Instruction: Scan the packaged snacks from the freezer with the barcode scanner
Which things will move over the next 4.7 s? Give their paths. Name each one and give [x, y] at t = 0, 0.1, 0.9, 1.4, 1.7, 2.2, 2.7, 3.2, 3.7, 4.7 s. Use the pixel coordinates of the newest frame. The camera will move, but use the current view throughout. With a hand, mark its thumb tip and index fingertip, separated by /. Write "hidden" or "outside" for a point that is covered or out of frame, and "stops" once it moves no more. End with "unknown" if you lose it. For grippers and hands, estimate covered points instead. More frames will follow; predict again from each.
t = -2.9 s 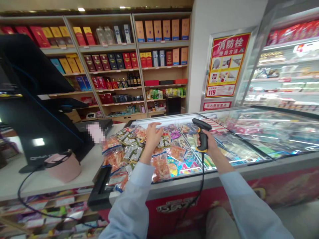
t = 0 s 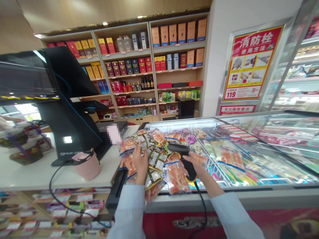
black and yellow barcode scanner: [185, 160] [187, 159] [273, 168] [270, 168] [270, 168] [269, 167] [279, 169] [216, 149] [191, 162] [191, 171]
green and silver snack packet: [142, 141] [139, 141] [226, 154] [238, 164] [240, 166] [244, 169] [248, 173] stops
green and silver snack packet: [157, 160] [157, 160] [157, 160] [157, 160] [157, 160] [157, 160] [157, 160] [157, 160] [152, 158] [151, 152]
left hand: [145, 149]/[140, 140] [142, 148]/[136, 139] [229, 165]/[221, 149] [233, 171]/[230, 159] [233, 172]/[231, 161] [229, 174]/[235, 163] [223, 170]/[228, 158] [161, 151]/[159, 141] [161, 169]/[150, 155] [148, 161]/[145, 154]
right hand: [183, 156]/[183, 160] [185, 155]/[185, 160] [272, 164]/[263, 163] [269, 161]/[265, 164] [269, 161]/[265, 165] [267, 161]/[264, 163] [279, 162]/[273, 163] [215, 145]/[213, 149] [189, 157]/[188, 164] [189, 167]/[188, 175]

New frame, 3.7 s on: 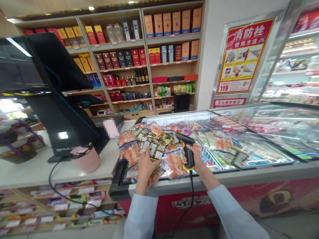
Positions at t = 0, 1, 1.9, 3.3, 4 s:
black and yellow barcode scanner: [188, 150] [188, 157] [188, 158] [228, 150] [265, 149]
green and silver snack packet: [151, 149] [149, 143] [148, 143] [160, 139] [220, 154]
left hand: [160, 158]/[149, 147] [147, 152]/[144, 145] [147, 151]/[142, 145] [161, 151]/[155, 145] [218, 159]/[214, 151]
right hand: [186, 145]/[185, 152] [186, 154]/[185, 161] [185, 154]/[184, 159] [229, 146]/[221, 146] [266, 145]/[259, 146]

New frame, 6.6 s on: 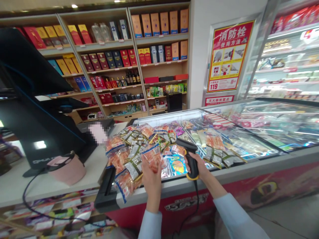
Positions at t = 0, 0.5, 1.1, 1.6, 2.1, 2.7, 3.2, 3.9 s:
black and yellow barcode scanner: [191, 157] [191, 160] [190, 160] [194, 156] [249, 145] [258, 146] [256, 145] [258, 147]
orange snack packet with blue edges: [152, 157] [153, 151] [153, 151] [154, 149] [202, 145] [214, 144] stops
left hand: [157, 162]/[141, 154] [158, 154]/[143, 149] [158, 154]/[143, 149] [161, 153]/[144, 148] [206, 150]/[190, 136] [222, 157]/[208, 138] [220, 154]/[210, 139] [209, 151]/[200, 135]
right hand: [189, 152]/[187, 159] [188, 156]/[185, 160] [188, 156]/[184, 159] [193, 152]/[190, 156] [251, 141]/[243, 142] [259, 141]/[253, 142] [259, 141]/[252, 141] [259, 141]/[251, 141]

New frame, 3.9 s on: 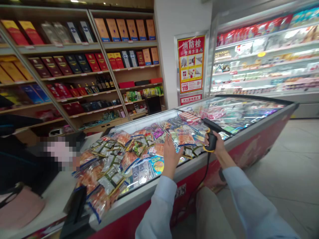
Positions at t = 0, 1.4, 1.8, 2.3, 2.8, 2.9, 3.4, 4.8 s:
black and yellow barcode scanner: [212, 135] [159, 153] [158, 155] [157, 156] [158, 157] [157, 157] [155, 161] [180, 145]
orange snack packet with blue edges: [123, 139] [123, 139] [123, 139] [123, 139] [127, 144] [122, 145] [119, 147] [124, 144]
left hand: [179, 145]/[170, 133] [131, 162]/[122, 157] [125, 152]/[120, 145] [137, 152]/[128, 147] [124, 157]/[124, 144] [123, 158]/[120, 143] [123, 159]/[115, 144] [134, 151]/[121, 141]
right hand: [211, 130]/[207, 131] [157, 149]/[156, 155] [155, 150]/[155, 157] [155, 152]/[155, 158] [155, 153]/[154, 156] [154, 154]/[153, 156] [152, 157]/[153, 160] [179, 140]/[175, 142]

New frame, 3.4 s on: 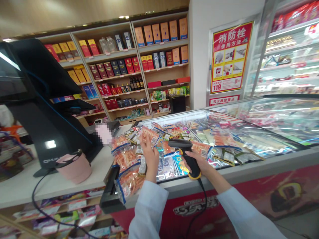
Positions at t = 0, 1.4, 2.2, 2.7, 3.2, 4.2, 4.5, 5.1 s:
black and yellow barcode scanner: [188, 157] [222, 144] [272, 137] [267, 137] [259, 126] [198, 133] [199, 134] [197, 138]
orange snack packet with blue edges: [149, 137] [157, 133] [233, 134] [236, 132] [233, 134] stops
green and silver snack packet: [166, 146] [166, 146] [166, 146] [166, 146] [170, 145] [175, 142] [172, 139] [145, 133]
left hand: [152, 148]/[147, 132] [165, 142]/[155, 129] [242, 148]/[234, 131] [241, 144]/[228, 127] [198, 123]/[189, 115] [178, 151]/[172, 137] [173, 145]/[173, 139] [144, 138]/[143, 134]
right hand: [185, 152]/[184, 156] [223, 138]/[214, 139] [275, 132]/[266, 134] [269, 131]/[261, 133] [259, 121]/[251, 124] [198, 130]/[196, 134] [199, 130]/[197, 135] [197, 134]/[193, 138]

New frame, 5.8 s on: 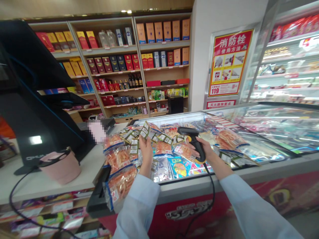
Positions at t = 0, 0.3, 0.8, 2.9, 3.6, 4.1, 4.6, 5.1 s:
black and yellow barcode scanner: [195, 142] [195, 145] [195, 145] [178, 147] [193, 143] [263, 138] [265, 148] [265, 148]
green and silver snack packet: [145, 131] [139, 134] [139, 133] [138, 137] [138, 137] [179, 146] [229, 157] [230, 158]
right hand: [195, 138]/[189, 140] [195, 139]/[188, 145] [195, 140]/[189, 144] [175, 144]/[176, 149] [192, 137]/[189, 145] [262, 130]/[252, 135] [264, 140]/[258, 147] [264, 141]/[259, 146]

